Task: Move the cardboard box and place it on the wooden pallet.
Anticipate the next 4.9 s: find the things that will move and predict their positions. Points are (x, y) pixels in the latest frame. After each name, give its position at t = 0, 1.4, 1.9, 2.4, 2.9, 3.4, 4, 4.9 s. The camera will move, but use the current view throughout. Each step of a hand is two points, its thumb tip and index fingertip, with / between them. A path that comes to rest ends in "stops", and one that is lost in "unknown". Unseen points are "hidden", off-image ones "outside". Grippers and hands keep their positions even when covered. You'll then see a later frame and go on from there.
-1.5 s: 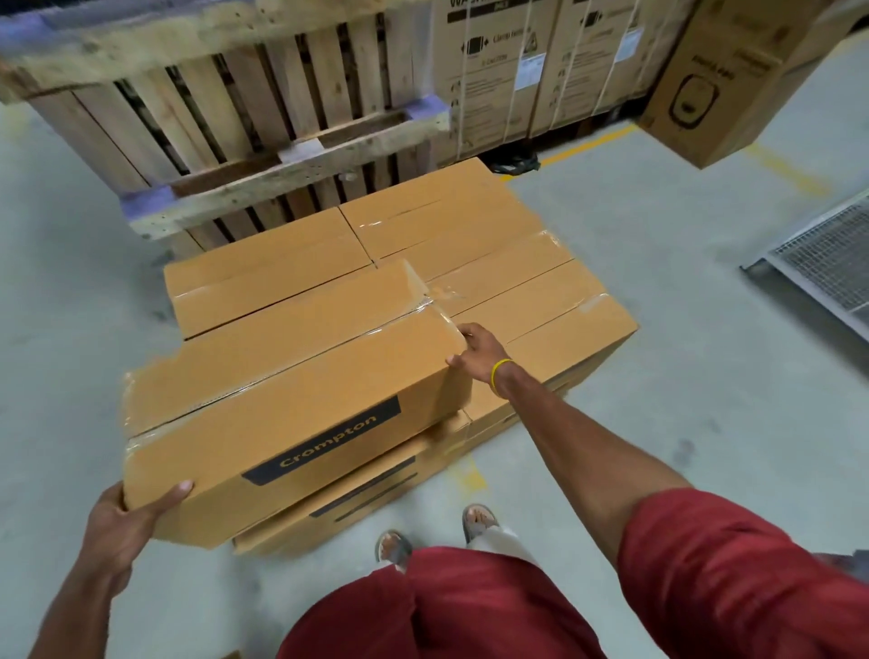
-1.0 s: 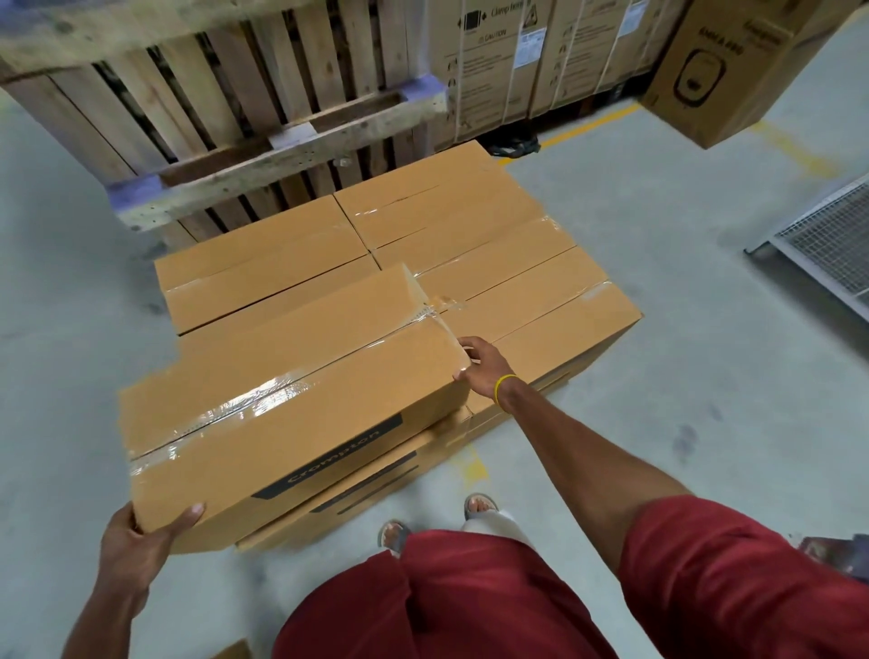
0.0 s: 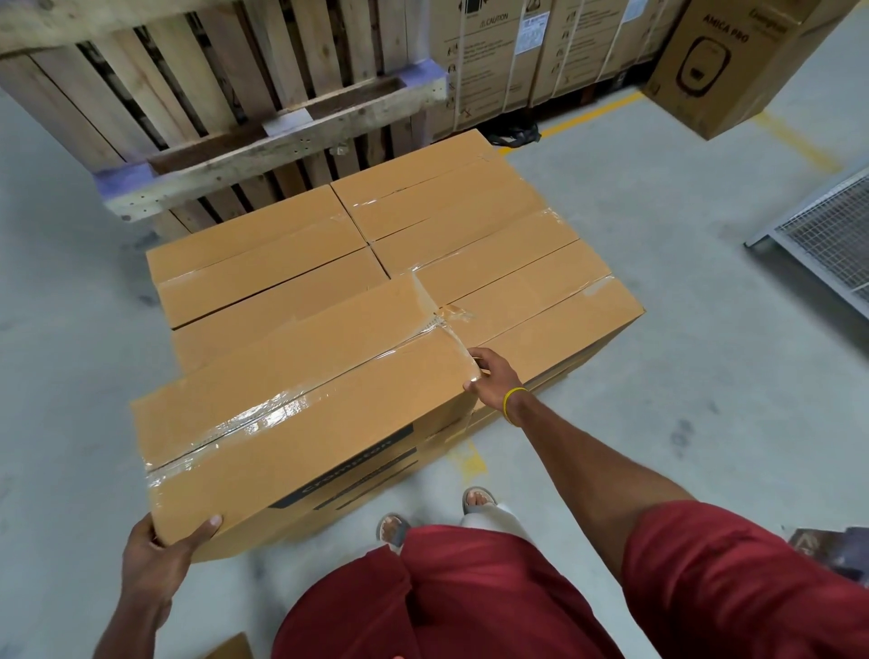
Crompton cardboard box with clear tape: (306, 410) (322, 402) (325, 406) (323, 425) stops
left hand: (222, 519)/(191, 509) (218, 524)/(189, 529) (218, 523)/(182, 531) (184, 593)/(145, 602) outside outside outside outside
right hand: (467, 388)/(464, 357) (463, 393)/(469, 365) (461, 397)/(478, 380) (454, 443)/(472, 400) outside/(236, 631) outside outside outside

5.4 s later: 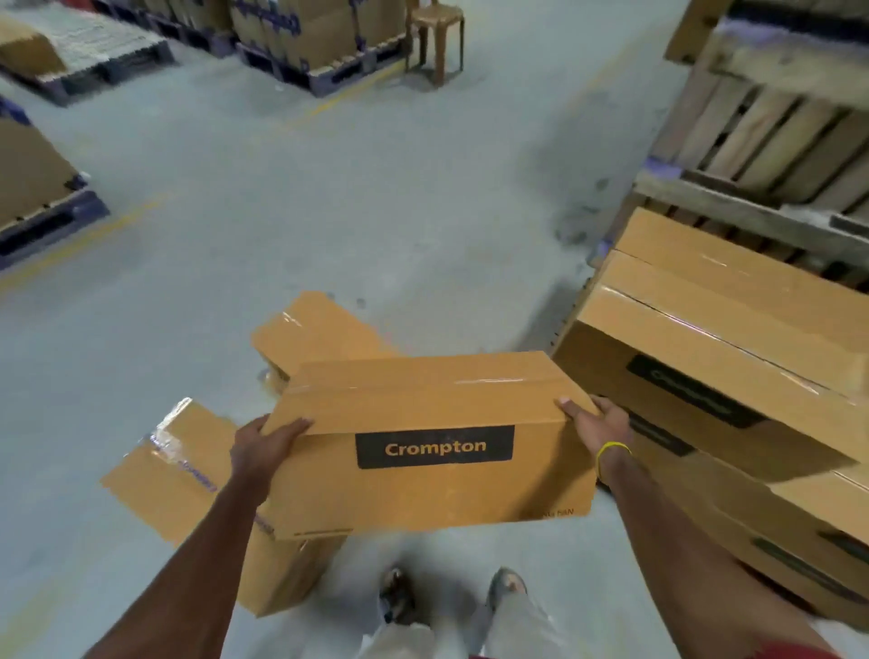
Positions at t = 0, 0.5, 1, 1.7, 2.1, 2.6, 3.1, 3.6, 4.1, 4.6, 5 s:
Crompton cardboard box with clear tape: (434, 442) (621, 535) outside outside outside outside outside outside outside outside outside
left hand: (312, 416)/(292, 424) (595, 476)/(582, 481) outside outside outside outside outside outside outside/(841, 450) outside/(835, 446) (862, 470)/(830, 449)
right hand: (564, 399)/(582, 401) outside outside outside outside outside outside outside outside outside outside

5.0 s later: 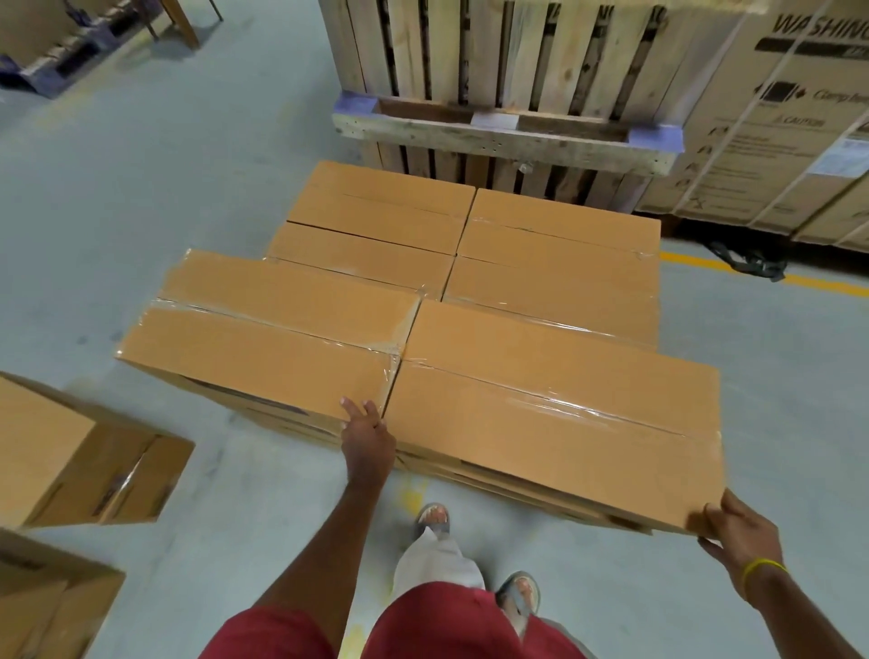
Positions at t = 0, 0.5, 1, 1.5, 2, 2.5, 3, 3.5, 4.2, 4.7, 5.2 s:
Crompton cardboard box with clear tape: (557, 412) (557, 416) (553, 417) (505, 453) stops
cardboard box with blue-lettered tape: (34, 605) (34, 605) (34, 605) (34, 605) (34, 605) (34, 605) (34, 605) (34, 605) (34, 605) outside outside
left hand: (378, 430)/(365, 412) (349, 453)/(354, 408) (357, 441)/(325, 420) (358, 502)/(361, 498) (192, 541)/(177, 516) outside outside outside outside unknown
right hand: (709, 512)/(706, 490) (701, 512)/(705, 516) (695, 521)/(708, 549) (653, 523)/(615, 554) (321, 516)/(333, 507) (3, 563)/(22, 538) outside outside outside outside outside

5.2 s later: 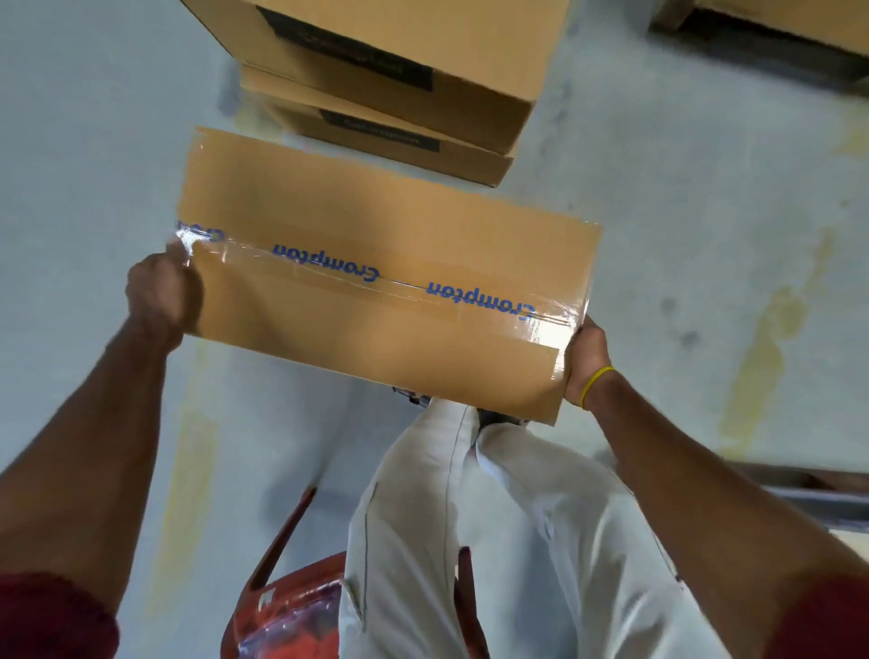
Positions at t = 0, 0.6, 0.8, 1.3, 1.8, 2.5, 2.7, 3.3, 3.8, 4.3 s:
cardboard box with blue-lettered tape: (387, 274) outside outside hidden hidden hidden hidden hidden hidden outside
left hand: (178, 265)/(176, 263) outside/(625, 24) unknown

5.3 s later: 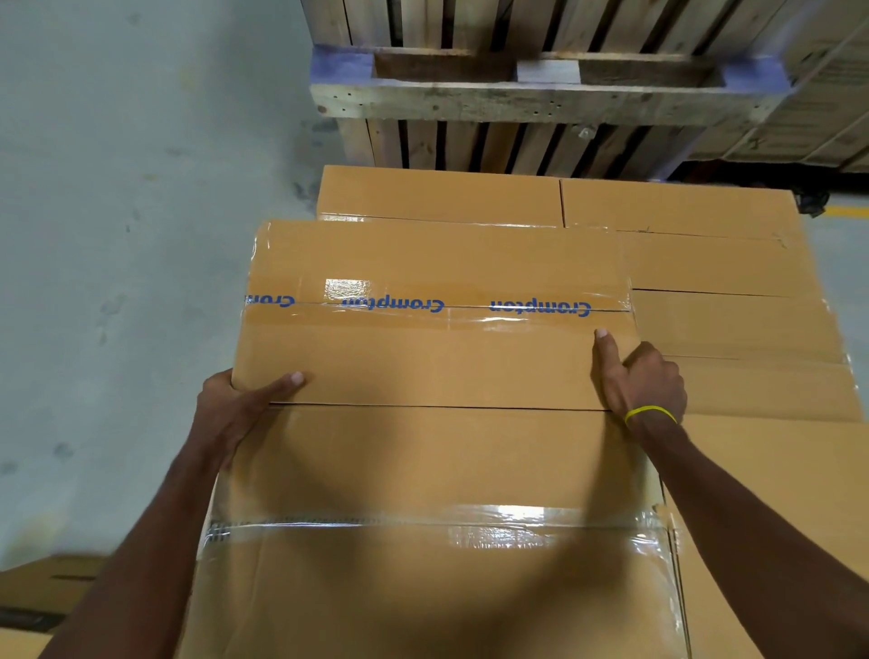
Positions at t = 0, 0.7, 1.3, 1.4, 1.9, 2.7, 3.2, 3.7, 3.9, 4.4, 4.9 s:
left hand: (298, 378)/(278, 378) (298, 380)/(271, 371) (261, 392)/(213, 363) (256, 404)/(215, 371) (169, 582)/(131, 532) outside outside outside outside outside outside
right hand: (607, 331)/(630, 369) (605, 334)/(643, 362) (563, 400)/(603, 373) (554, 410)/(589, 383) (431, 573)/(450, 535) outside outside outside outside outside outside

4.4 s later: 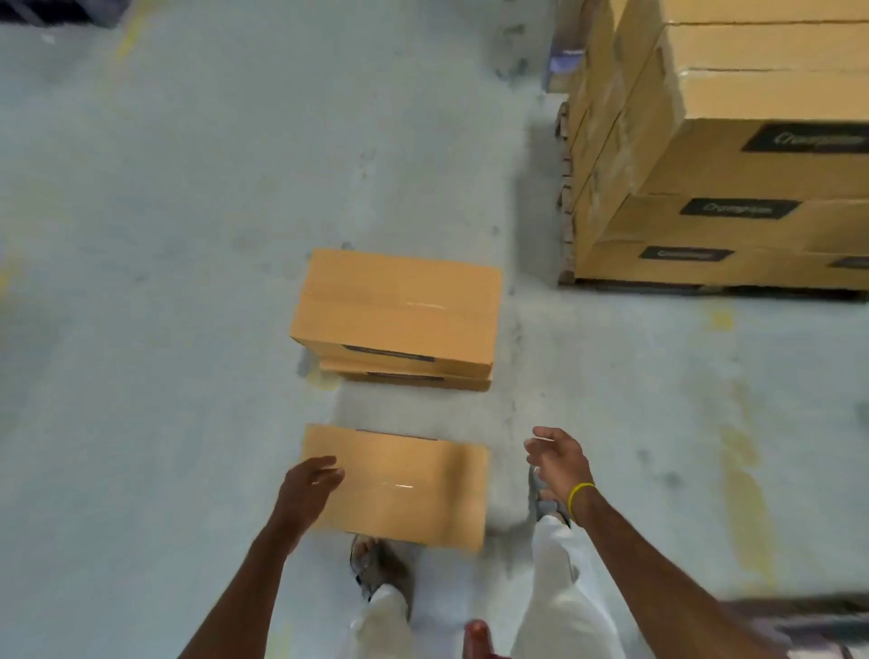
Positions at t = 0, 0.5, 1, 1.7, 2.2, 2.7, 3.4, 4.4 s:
Crompton ceiling fan cardboard box: (396, 486) (396, 486) (395, 483) (466, 422) (784, 328) outside outside outside
left hand: (342, 478)/(340, 466) (319, 455)/(313, 452) (300, 449)/(301, 465) (282, 390)/(303, 377) (508, 140)/(547, 167) outside outside outside
right hand: (529, 448)/(531, 437) (484, 490)/(486, 488) (491, 487)/(490, 504) (632, 530)/(618, 512) outside unknown

